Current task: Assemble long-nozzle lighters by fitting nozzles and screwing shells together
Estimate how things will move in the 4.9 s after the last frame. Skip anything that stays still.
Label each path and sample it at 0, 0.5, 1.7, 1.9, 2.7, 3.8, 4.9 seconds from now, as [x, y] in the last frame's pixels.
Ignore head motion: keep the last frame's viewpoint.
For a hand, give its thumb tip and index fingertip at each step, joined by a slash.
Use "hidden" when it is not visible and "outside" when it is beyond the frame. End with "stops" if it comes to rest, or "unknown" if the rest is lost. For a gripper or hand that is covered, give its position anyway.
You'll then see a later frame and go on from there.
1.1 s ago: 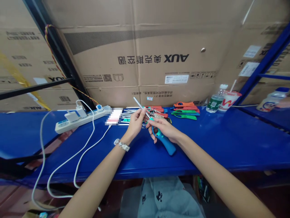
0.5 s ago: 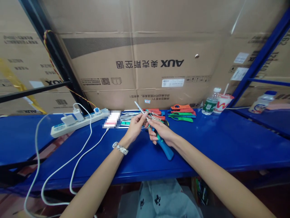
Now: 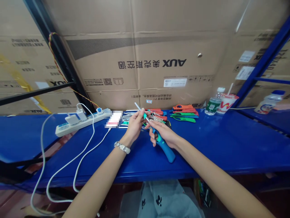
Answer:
blue long-nozzle lighter: [162, 143] [160, 143] [161, 143] [163, 145] [163, 145] [159, 135] [157, 124]
small green nozzle collar: [145, 116] [143, 108] [135, 105] [137, 106] [138, 106] hidden hidden
left hand: [145, 108]/[148, 114] [141, 100]/[143, 108] [136, 99]/[134, 106] [138, 100]/[137, 105] [139, 103]/[136, 109] [134, 120]/[138, 116] [159, 124]/[156, 115]
right hand: [147, 121]/[146, 127] [147, 120]/[148, 128] [147, 121]/[148, 129] [148, 121]/[149, 129] [148, 122]/[150, 130] [147, 116]/[147, 122] [148, 116]/[147, 109]

